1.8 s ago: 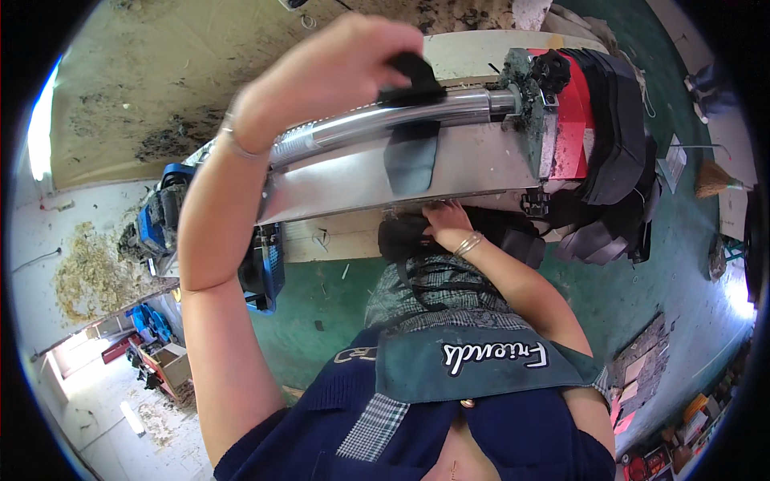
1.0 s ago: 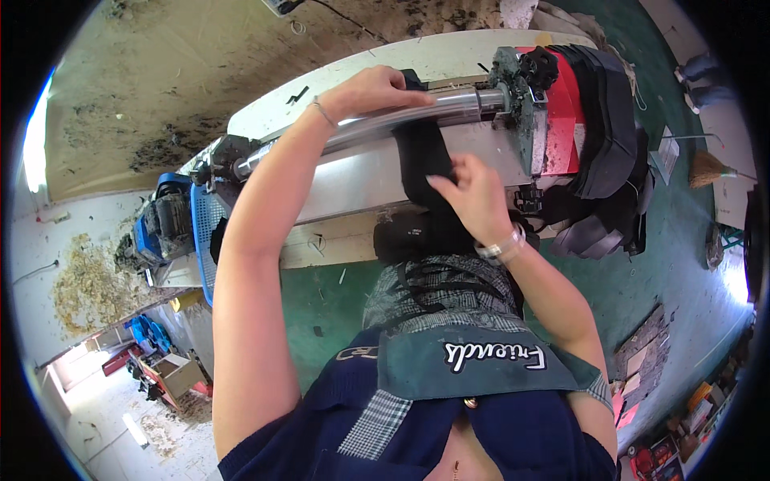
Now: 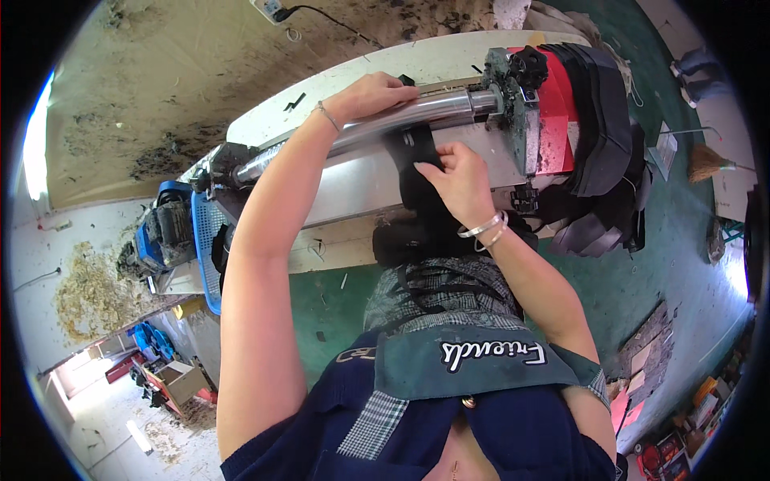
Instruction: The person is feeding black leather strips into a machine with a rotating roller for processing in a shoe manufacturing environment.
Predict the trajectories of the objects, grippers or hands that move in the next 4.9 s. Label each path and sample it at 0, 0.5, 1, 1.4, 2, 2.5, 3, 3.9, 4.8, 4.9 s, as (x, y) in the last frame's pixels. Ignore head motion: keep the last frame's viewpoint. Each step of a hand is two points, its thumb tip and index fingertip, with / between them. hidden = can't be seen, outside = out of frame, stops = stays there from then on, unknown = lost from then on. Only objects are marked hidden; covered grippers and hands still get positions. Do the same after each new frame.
black leather strip: (427, 195) (386, 88) (602, 114) stops
black leather strip: hidden hidden hidden hidden (415, 202) (390, 128) (384, 73) hidden hidden hidden
black leather strip: hidden hidden hidden hidden hidden hidden (418, 222) (345, 42) hidden hidden
black leather strip: hidden hidden hidden hidden hidden hidden hidden (422, 241) (382, 72) (379, 39)
left hand: (410, 103)/(397, 107) (365, 31)/(369, 22) unknown
right hand: (422, 171)/(439, 158) (420, 235)/(422, 217) (427, 233)/(423, 228) (444, 241)/(442, 222) (414, 164)/(421, 160) (421, 229)/(422, 214) (427, 207)/(432, 205) (418, 243)/(422, 239) (420, 225)/(420, 215) (421, 228)/(420, 221)

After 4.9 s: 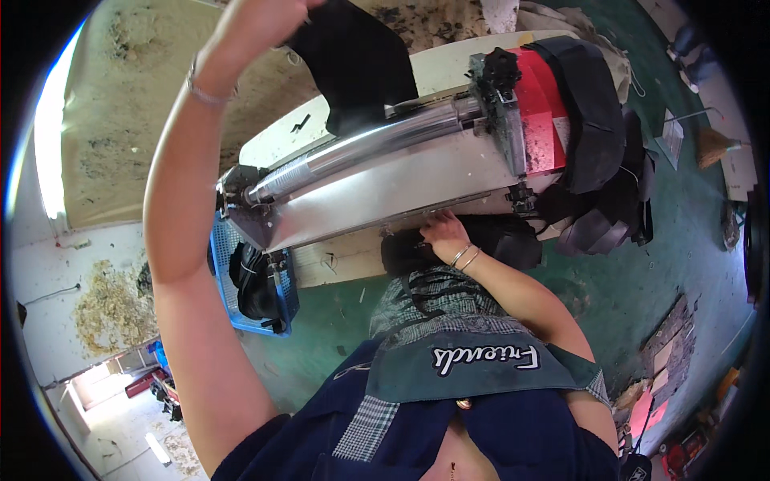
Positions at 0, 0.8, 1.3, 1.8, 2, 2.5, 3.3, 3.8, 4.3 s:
black leather strip: (365, 60) (586, 108) stops
black leather strip: hidden (477, 256) (420, 210) (379, 142) (351, 66) (388, 107) hidden hidden hidden
black leather strip: hidden hidden hidden hidden (452, 244) (405, 171) (385, 94) hidden hidden
black leather strip: hidden hidden hidden hidden hidden hidden (418, 225) (390, 169) (367, 93)
left hand: outside (602, 189)/(601, 166) (418, 116)/(413, 106) (350, 89)/(373, 73) (291, 30)/outside (392, 123)/(378, 123) (361, 102)/(373, 103) (362, 110)/(361, 92) (346, 82)/(365, 81)
right hand: (427, 237)/(426, 231) (444, 259)/(438, 249) (407, 182)/(421, 177) (425, 232)/(428, 221) (418, 248)/(418, 240) (422, 203)/(433, 184) (416, 197)/(427, 202) (426, 244)/(428, 230) (428, 233)/(430, 224)

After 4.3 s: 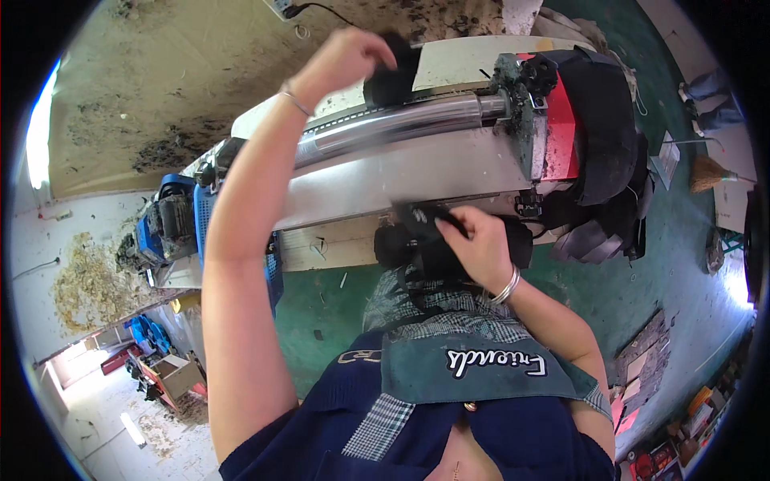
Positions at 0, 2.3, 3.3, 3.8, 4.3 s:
black leather strip: hidden (470, 238) (433, 193) (417, 82) (415, 89)
right hand: (439, 226)/(441, 217) (431, 236)/(428, 232) (439, 173)/(443, 162) (421, 233)/(423, 220) (440, 180)/(444, 181)

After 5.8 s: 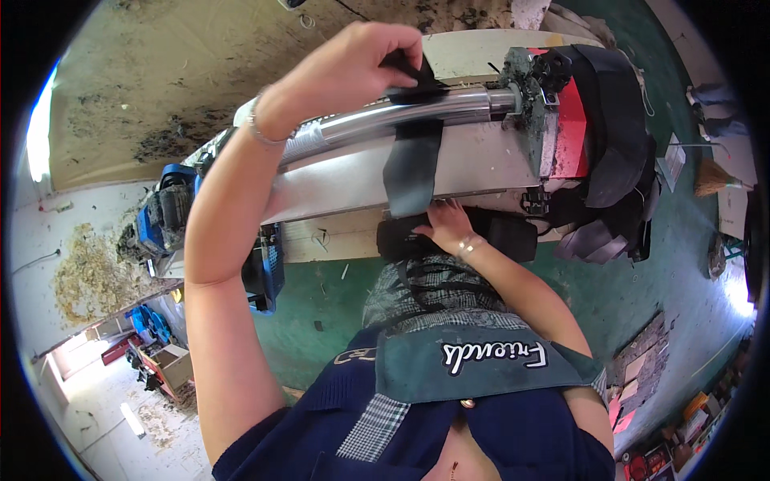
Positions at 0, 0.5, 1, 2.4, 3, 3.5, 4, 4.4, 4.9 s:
black leather strip: (415, 142) (398, 49) hidden hidden hidden hidden hidden hidden hidden
black leather strip: hidden (439, 240) (426, 160) hidden hidden hidden hidden hidden hidden
black leather strip: hidden hidden hidden (404, 65) (419, 72) hidden hidden hidden hidden
black leather strip: hidden hidden hidden hidden (425, 173) (391, 62) (621, 126) stops
black leather strip: hidden hidden hidden hidden hidden hidden (464, 240) (476, 247) (432, 195)
left hand: (409, 79)/(409, 67) (370, 24)/(383, 22) (413, 97)/(407, 80) outside (422, 98)/(410, 99) outside unknown
right hand: (419, 219)/(429, 208) (433, 229)/(435, 222) (440, 222)/(444, 214) (419, 228)/(418, 217) (439, 154)/(454, 142) (419, 221)/(419, 212) (440, 240)/(433, 233) (460, 256)/(452, 247) (422, 168)/(440, 171)

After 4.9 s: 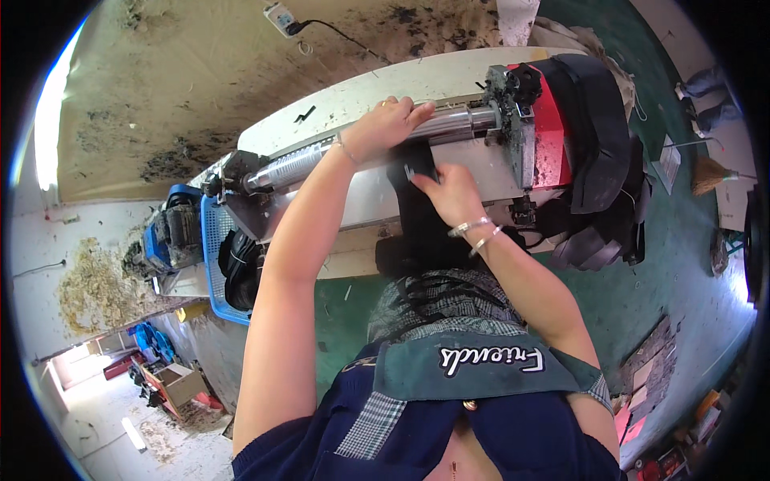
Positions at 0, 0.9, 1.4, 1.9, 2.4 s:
black leather strip: (423, 210) (379, 73) (402, 107) hidden hidden
black leather strip: hidden (430, 250) (414, 180) (370, 64) (406, 106)
black leather strip: hidden hidden hidden (436, 250) (412, 173)
left hand: (425, 122)/(426, 107) (345, 51)/(360, 48) (400, 123)/(394, 115) (324, 21)/outside (402, 122)/(392, 115)
right hand: (413, 185)/(430, 188) (419, 248)/(420, 245) (430, 235)/(435, 229) (417, 247)/(416, 241) (428, 215)/(434, 199)

